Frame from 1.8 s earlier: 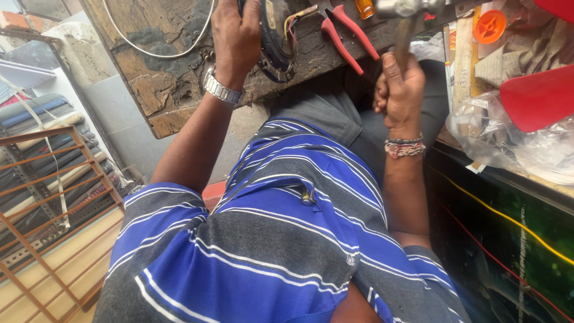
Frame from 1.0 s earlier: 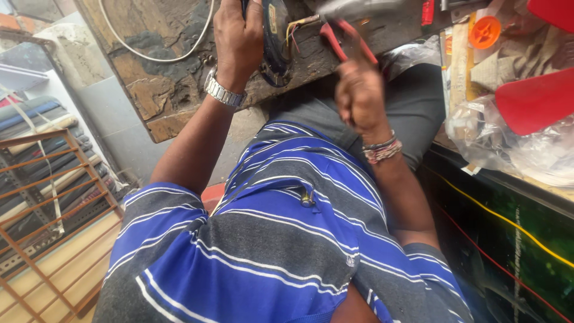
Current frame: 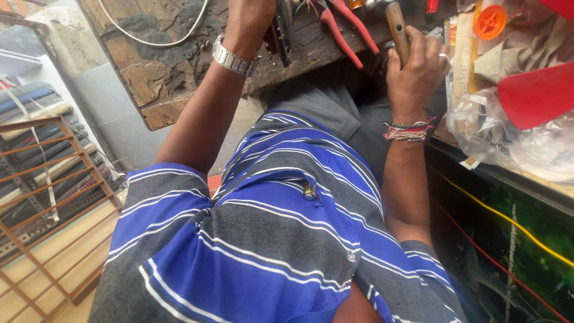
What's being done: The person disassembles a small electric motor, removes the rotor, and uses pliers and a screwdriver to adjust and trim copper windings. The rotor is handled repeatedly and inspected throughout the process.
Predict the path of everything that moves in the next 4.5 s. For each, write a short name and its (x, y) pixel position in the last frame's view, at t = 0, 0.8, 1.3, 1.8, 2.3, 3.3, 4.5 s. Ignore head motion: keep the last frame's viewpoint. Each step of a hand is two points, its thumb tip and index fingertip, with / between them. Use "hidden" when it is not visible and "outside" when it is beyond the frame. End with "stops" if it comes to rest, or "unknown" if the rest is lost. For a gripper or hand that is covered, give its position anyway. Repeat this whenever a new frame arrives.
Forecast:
ball-peen hammer with wooden handle: (396, 24) (399, 38) stops
copper-wound motor core with shaft and wires: (285, 26) (300, 32) (295, 33) (271, 32) (273, 40) (279, 42) (281, 42)
dark blue round motor cover: (301, 27) (329, 29) (317, 28) (284, 26) (284, 29) (290, 30) (292, 32)
right hand: (387, 50)/(408, 24) (328, 41)/(340, 12) (318, 59)/(331, 20) (293, 70)/(295, 34) (298, 74)/(298, 39) (304, 78)/(309, 39) (300, 80)/(309, 38)

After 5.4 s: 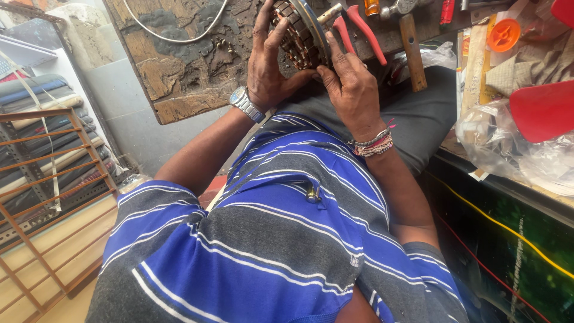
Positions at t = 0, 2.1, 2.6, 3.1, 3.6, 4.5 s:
ball-peen hammer with wooden handle: (411, 42) (403, 33) (387, 48) (367, 41) (344, 37) (573, 72)
copper-wound motor core with shaft and wires: (297, 36) (260, 32) (263, 26) (267, 29) (257, 21) (266, 23)
dark blue round motor cover: (313, 27) (269, 38) (273, 32) (275, 33) (264, 25) (274, 25)
left hand: (318, 75)/(283, 22) (287, 9)/(276, 3) outside/(266, 4) outside/(255, 3) outside outside
right hand: (318, 70)/(328, 33) (398, 52)/(417, 23) (379, 60)/(363, 57) (366, 58)/(351, 71) (335, 59)/(334, 50) (565, 65)/(520, 39)

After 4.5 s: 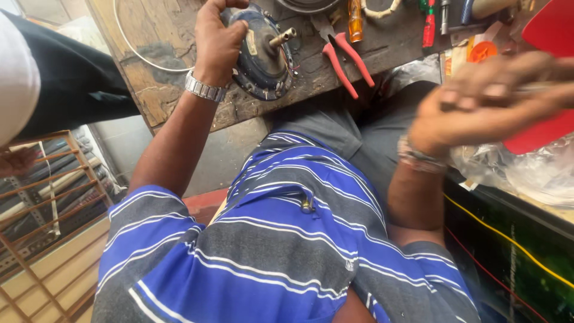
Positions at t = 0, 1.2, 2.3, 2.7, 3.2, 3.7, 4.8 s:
ball-peen hammer with wooden handle: (529, 90) (410, 48) (389, 63) stops
copper-wound motor core with shaft and wires: (256, 52) (263, 49) (282, 57) (283, 58) (277, 53) (273, 50) (266, 46)
dark blue round motor cover: (263, 54) (273, 50) (298, 52) (298, 54) (291, 50) (288, 46) (282, 44)
left hand: (242, 23)/(243, 7) (254, 10)/outside (294, 25)/(283, 14) (284, 16)/(270, 14) (276, 13)/(278, 18) (275, 10)/(277, 19) (268, 5)/(267, 17)
right hand: (522, 84)/(481, 62) (386, 66)/(402, 53) (292, 89)/(309, 49) (278, 90)/(312, 38) (304, 76)/(324, 42) (315, 56)/(312, 50) (316, 48)/(318, 48)

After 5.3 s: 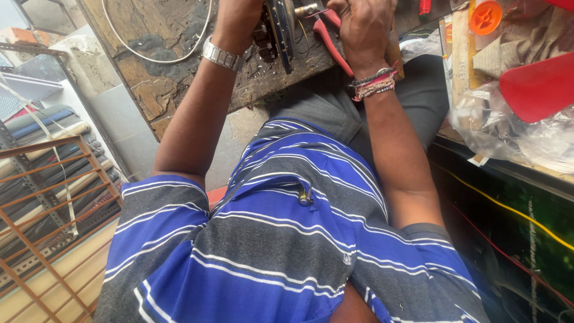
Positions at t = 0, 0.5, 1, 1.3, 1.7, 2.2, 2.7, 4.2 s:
copper-wound motor core with shaft and wires: (265, 31) (267, 37) (253, 23) (255, 22) (263, 30) (259, 28) (263, 30) (288, 29)
dark blue round motor cover: (283, 27) (284, 32) (271, 18) (275, 19) (281, 24) (278, 22) (281, 24) (312, 19)
left hand: outside outside outside outside outside outside outside (297, 7)/outside
right hand: (337, 1)/(338, 3) outside/(347, 2) (297, 41)/(305, 27) (321, 6)/(324, 8) outside (302, 31)/(311, 23) (314, 3)/(316, 7) (303, 38)/outside

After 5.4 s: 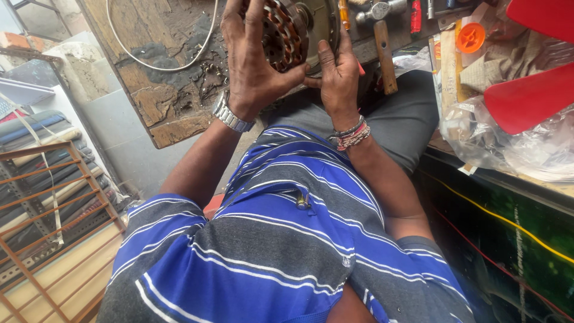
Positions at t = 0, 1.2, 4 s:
copper-wound motor core with shaft and wires: (282, 36) (244, 47) (289, 49)
left hand: (301, 64)/outside (200, 39)/(253, 39) (274, 54)/(276, 46)
right hand: (323, 44)/(332, 21) (321, 57)/(320, 34) (358, 27)/(362, 23)

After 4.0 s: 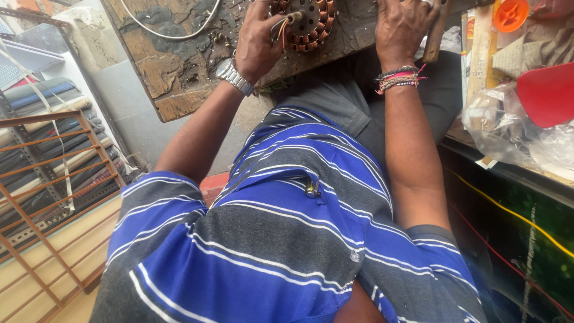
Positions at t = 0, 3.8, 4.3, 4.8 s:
left hand: (286, 26)/(289, 17) (280, 24)/(276, 16) (292, 53)/(290, 33) (300, 58)/(280, 6)

